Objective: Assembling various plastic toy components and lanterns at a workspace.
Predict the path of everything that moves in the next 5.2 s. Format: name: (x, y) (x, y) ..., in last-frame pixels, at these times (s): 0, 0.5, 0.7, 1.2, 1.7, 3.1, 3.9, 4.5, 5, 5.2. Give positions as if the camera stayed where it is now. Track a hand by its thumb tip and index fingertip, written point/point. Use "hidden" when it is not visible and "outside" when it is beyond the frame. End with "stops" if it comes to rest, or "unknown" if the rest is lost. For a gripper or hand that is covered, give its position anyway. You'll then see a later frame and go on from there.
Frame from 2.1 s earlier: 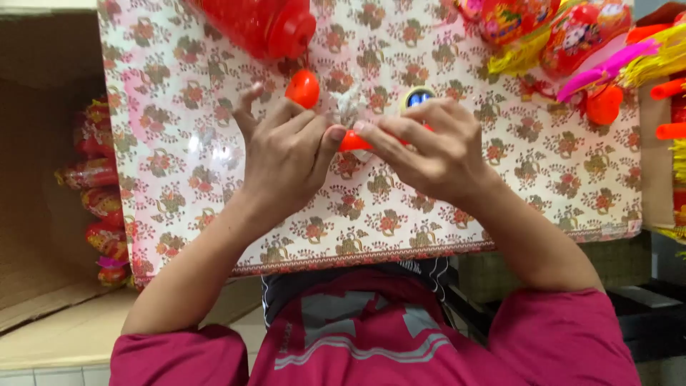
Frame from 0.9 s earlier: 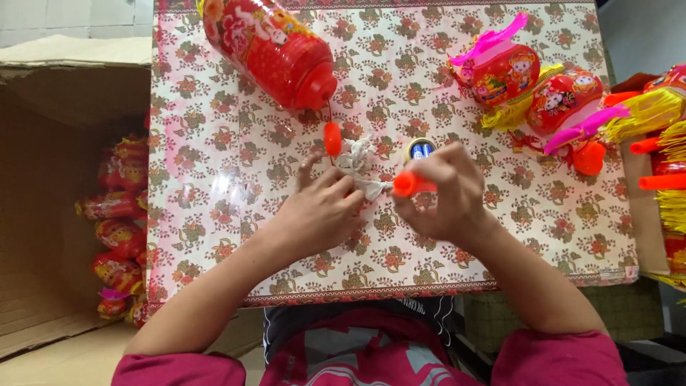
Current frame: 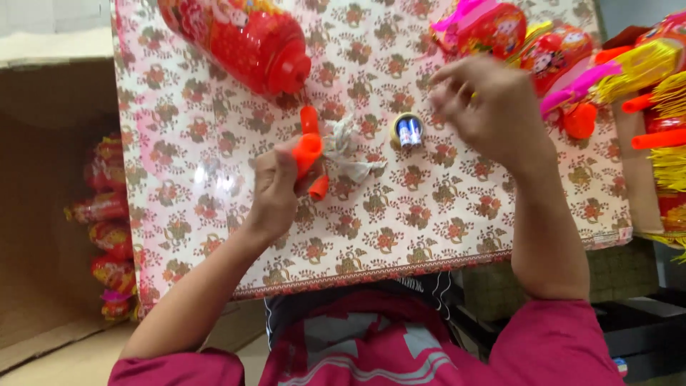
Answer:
orange plastic handle tube: (302, 157) (332, 157) (335, 156) (336, 163) (342, 168) (330, 168) (318, 164) (324, 173) (333, 168) (337, 163)
small orange handle cap: (318, 188) (318, 188) (318, 188) (318, 188) hidden (412, 99) (350, 155) (341, 167) (361, 160) (354, 159)
orange plastic heart on a wire: (309, 119) (309, 119) (309, 119) (309, 119) (309, 119) (334, 103) (332, 118) (333, 122) stops
blue and white AA battery: (415, 132) (409, 123) (399, 110) (364, 157) hidden hidden hidden hidden hidden hidden
blue and white AA battery: (404, 133) (404, 133) (400, 125) (394, 143) (385, 166) hidden hidden hidden hidden hidden
left hand: (280, 150)/(314, 180) (346, 160)/(342, 158) (349, 165)/(344, 151) (353, 172)/(350, 155) (356, 180)/(364, 153) (341, 172)/(330, 170) (333, 167)/(339, 141) (338, 167)/(349, 168) (348, 179)/(349, 152) (341, 174)/(344, 143)
right hand: (441, 84)/(434, 84) (403, 139)/(406, 121) (401, 118)/(411, 99) (369, 165)/(367, 144) (393, 176)/(430, 175) (396, 111)/(438, 95) (352, 160)/(346, 153) (345, 173)/(340, 170) (348, 171)/(349, 154) (350, 168)/(345, 150)

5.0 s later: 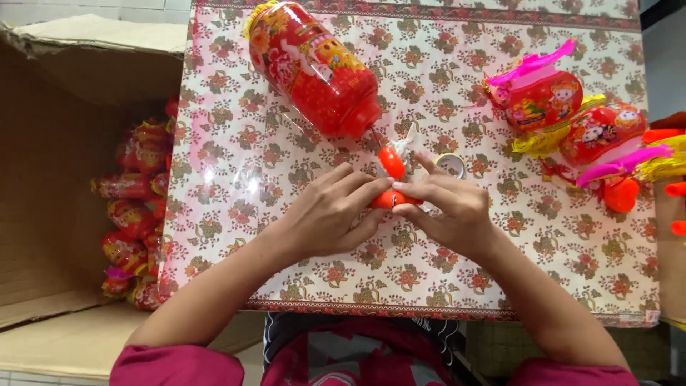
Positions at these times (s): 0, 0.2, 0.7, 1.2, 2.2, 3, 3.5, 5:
small orange handle cap: (405, 198) (397, 196) (391, 210) (398, 202) (389, 203) (391, 204) (394, 194) (401, 198)
orange plastic heart on a wire: (391, 162) (392, 165) (393, 166) (394, 166) (393, 168) (396, 169) (397, 166) (403, 156)
left hand: (386, 213)/(392, 188) (380, 206)/(389, 178) (385, 217)/(391, 194) (384, 222)/(392, 182) (379, 215)/(380, 201) (374, 221)/(378, 195) (380, 209)/(383, 189) (383, 205)/(390, 193)
right hand: (389, 206)/(394, 190) (390, 203)/(390, 186) (388, 212)/(384, 202) (390, 207)/(389, 193) (388, 209)/(388, 198) (385, 215)/(385, 200) (386, 202)/(387, 191) (391, 206)/(397, 193)

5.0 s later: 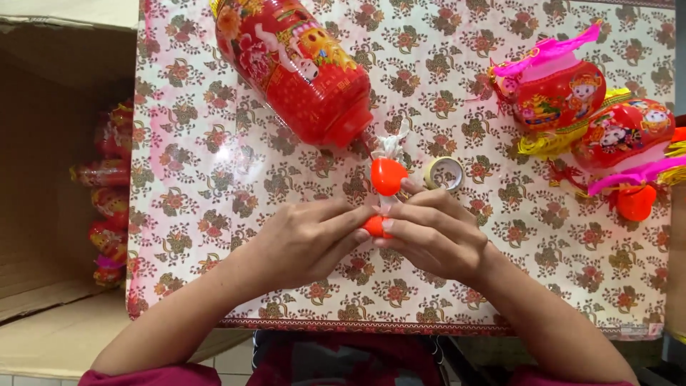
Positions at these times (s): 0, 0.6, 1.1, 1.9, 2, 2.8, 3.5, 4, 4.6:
orange plastic handle tube: (369, 225) (346, 222) (350, 198) (353, 206) (354, 203) (356, 222) (349, 217) (351, 214) (357, 216)
small orange handle cap: (384, 227) (374, 220) (389, 197) (397, 197) (396, 197) (385, 224) (376, 218) stops
orange plastic heart on a wire: (388, 176) (384, 177) (386, 170) (381, 174) (381, 173) (384, 184) (375, 185) stops
left hand: (364, 233)/(374, 215) (373, 240)/(365, 217) (359, 209)/(353, 188) (358, 203)/(358, 189) (359, 215)/(354, 191) (351, 210)/(369, 208) (370, 232)/(368, 210) (363, 231)/(349, 214) (364, 229)/(361, 206)
right hand: (373, 236)/(379, 222) (383, 224)/(378, 214) (381, 205)/(382, 192) (391, 209)/(396, 186) (390, 207)/(396, 187) (380, 232)/(374, 239) (372, 233)/(371, 215) (373, 220)/(371, 213) (373, 220)/(368, 216)

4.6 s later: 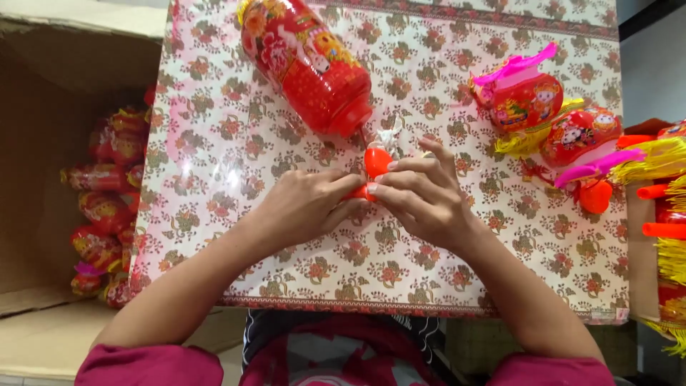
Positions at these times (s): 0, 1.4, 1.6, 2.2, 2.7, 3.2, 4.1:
orange plastic handle tube: (358, 192) (343, 204) (352, 202) (345, 206) (361, 199) (342, 192) (362, 191)
small orange handle cap: (372, 192) (369, 203) (373, 201) (366, 204) (379, 198) (372, 195) (389, 190)
left hand: (365, 202)/(362, 184) (362, 211)/(364, 210) (361, 211)/(359, 218) (364, 214)/(361, 211) (358, 199)/(364, 193) (363, 213)/(365, 190) (361, 181)/(345, 211)
right hand: (373, 194)/(369, 188) (368, 210)/(365, 199) (375, 209)/(370, 208) (366, 213)/(362, 206) (368, 206)/(371, 189) (371, 204)/(374, 190) (379, 199)/(382, 180)

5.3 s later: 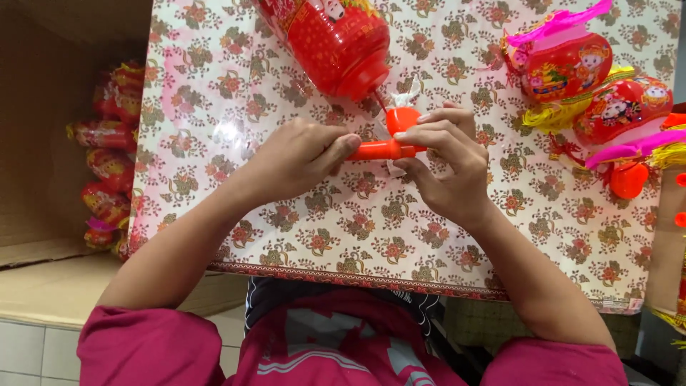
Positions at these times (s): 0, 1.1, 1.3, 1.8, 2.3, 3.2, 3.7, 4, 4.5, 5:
orange plastic handle tube: (367, 151) (367, 154) (374, 149) (376, 145) (377, 159) (373, 161) (372, 165) (380, 165) (378, 160) (368, 162)
small orange handle cap: (403, 149) (399, 153) (402, 149) (404, 142) (402, 158) (399, 160) stops
orange plastic heart on a wire: (402, 121) (397, 126) (398, 126) (393, 125) (394, 134) (390, 134) (387, 135) (389, 135) (387, 133) (393, 135)
left hand: (357, 144)/(340, 171) (369, 163)/(356, 140) (369, 157)/(368, 137) (376, 157)/(369, 134) (383, 176)/(368, 146) (384, 177)/(361, 157) (383, 177)/(358, 158) (381, 177)/(375, 153) (378, 170)/(375, 150) (382, 188)/(376, 145)
right hand: (392, 160)/(399, 136) (386, 164)/(393, 142) (392, 156)/(402, 139) (403, 156)/(403, 121) (403, 156)/(408, 149) (394, 167)/(401, 148) (390, 173)/(402, 154) (386, 172)/(401, 156) (383, 169)/(399, 159) (384, 182)/(404, 153)

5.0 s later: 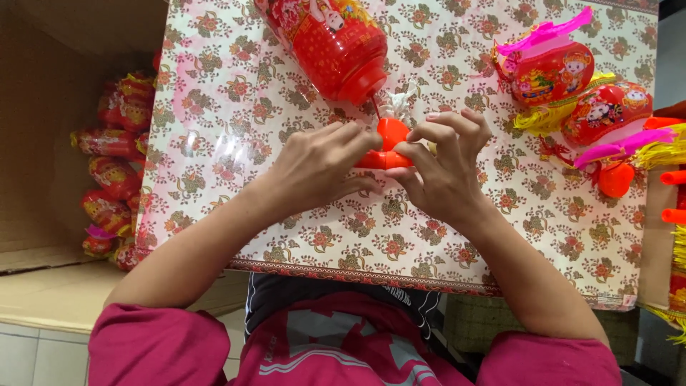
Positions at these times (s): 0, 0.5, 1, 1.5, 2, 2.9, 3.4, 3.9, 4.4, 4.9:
orange plastic handle tube: (369, 160) (368, 160) (374, 153) (373, 153) (369, 154) (368, 164) (349, 138) (350, 140) (335, 137) (311, 114)
small orange handle cap: (398, 160) (394, 162) (401, 154) (402, 153) (396, 158) (389, 181) stops
blue and white AA battery: hidden hidden hidden hidden hidden hidden (456, 130) (445, 142) (446, 140) (455, 129)
left hand: (383, 184)/(377, 144) (374, 170)/(369, 146) (378, 169)/(386, 139) (378, 163)/(376, 140) (376, 167)/(369, 141) (381, 170)/(375, 178) (367, 139)/(368, 144) (374, 150)/(364, 129) (349, 154)/(365, 172) (324, 127)/(321, 98)
right hand: (384, 177)/(402, 152) (379, 174)/(395, 148) (386, 166)/(399, 144) (384, 168)/(403, 147) (378, 167)/(393, 146) (383, 174)/(382, 162) (462, 120)/(466, 121) (426, 150)/(436, 130) (378, 169)/(358, 162) (432, 125)/(448, 122)

